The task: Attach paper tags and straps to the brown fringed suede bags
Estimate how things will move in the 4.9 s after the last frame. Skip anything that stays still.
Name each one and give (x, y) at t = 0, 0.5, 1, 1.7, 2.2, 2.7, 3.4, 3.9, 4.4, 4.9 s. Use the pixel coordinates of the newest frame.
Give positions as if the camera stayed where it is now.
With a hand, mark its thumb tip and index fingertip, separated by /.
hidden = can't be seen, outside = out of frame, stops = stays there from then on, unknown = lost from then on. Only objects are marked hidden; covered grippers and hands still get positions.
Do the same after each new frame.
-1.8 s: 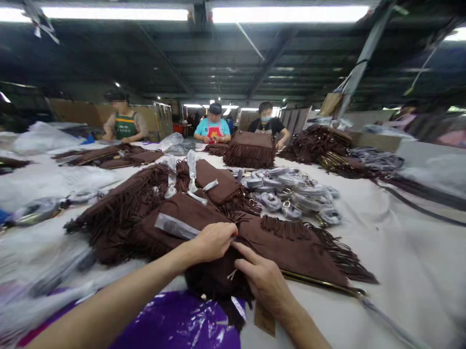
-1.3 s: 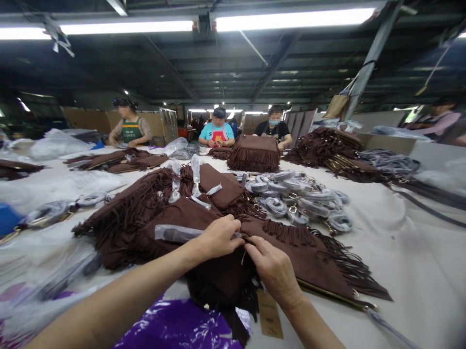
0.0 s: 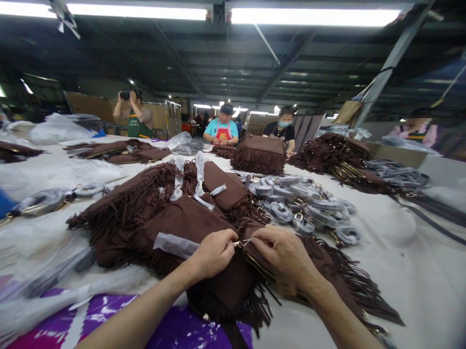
brown paper hang tag: (285, 286) (283, 287) (283, 283) (281, 275) (275, 286) hidden hidden hidden (266, 277) (267, 281)
left hand: (232, 244)/(239, 245) (229, 239)/(235, 240) (229, 239)/(235, 240) (230, 239)/(235, 239) (233, 247)/(235, 250) (230, 245)/(239, 247) (228, 252)/(234, 255) (229, 245)/(231, 251) (230, 227)/(231, 232) (239, 239)/(237, 248)
right hand: (256, 239)/(254, 247) (254, 237)/(253, 246) (256, 239)/(254, 249) (252, 237)/(249, 245) (243, 248)/(236, 249) (243, 256)/(240, 266) (242, 263)/(236, 263) (244, 259)/(235, 259) (234, 235)/(234, 243) (240, 232)/(241, 242)

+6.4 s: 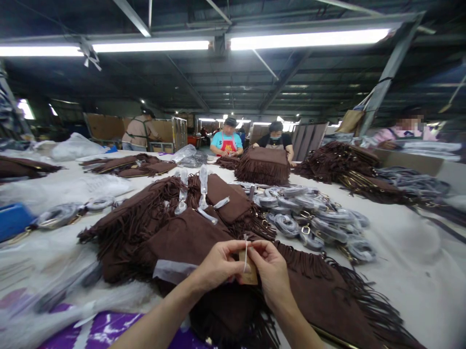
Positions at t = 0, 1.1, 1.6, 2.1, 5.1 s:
brown paper hang tag: (248, 269) (190, 236) (195, 250) stops
left hand: (247, 271)/(253, 248) (187, 235)/(201, 226) (33, 292)/(57, 283) (100, 323)/(112, 311) (289, 236)/(292, 232)

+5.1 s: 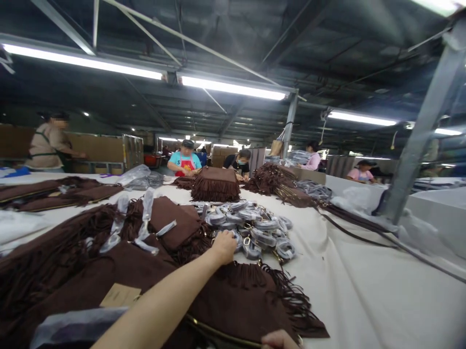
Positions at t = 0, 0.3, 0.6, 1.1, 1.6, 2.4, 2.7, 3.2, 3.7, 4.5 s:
brown fringed suede bag with gold zipper: (240, 301) (240, 301) (240, 301) (240, 301) (246, 306) (248, 304) (246, 300) (248, 305) (250, 304) (252, 309)
coiled plastic-wrapped strap with gold clasps: (233, 240) (231, 242) (225, 252) outside stops
left hand: (232, 253)/(235, 247) (230, 254)/(232, 246) (220, 269)/(225, 268) (219, 345)/(223, 339) (221, 315)/(220, 312) (221, 261)/(219, 271) (218, 260)/(213, 271) (206, 279)/(211, 288) (205, 293)/(207, 294) (210, 284)/(211, 292)

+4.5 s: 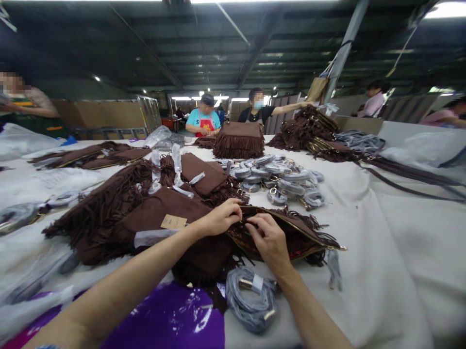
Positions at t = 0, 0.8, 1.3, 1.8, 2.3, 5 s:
brown fringed suede bag with gold zipper: (280, 235) (289, 234) (289, 231) (288, 231) (286, 231) (282, 223)
coiled plastic-wrapped strap with gold clasps: (250, 298) (241, 297) (231, 253) (229, 260) (228, 260) (239, 254)
left hand: (239, 218)/(241, 223) (261, 264)/(261, 270) (239, 221)/(239, 223) (238, 236)/(241, 232) (234, 236)/(240, 232) (255, 229)/(251, 233)
right hand: (245, 225)/(243, 226) (254, 229)/(254, 236) (250, 234)/(254, 244) (252, 238)/(257, 246) (250, 239)/(256, 247) (260, 228)/(259, 228)

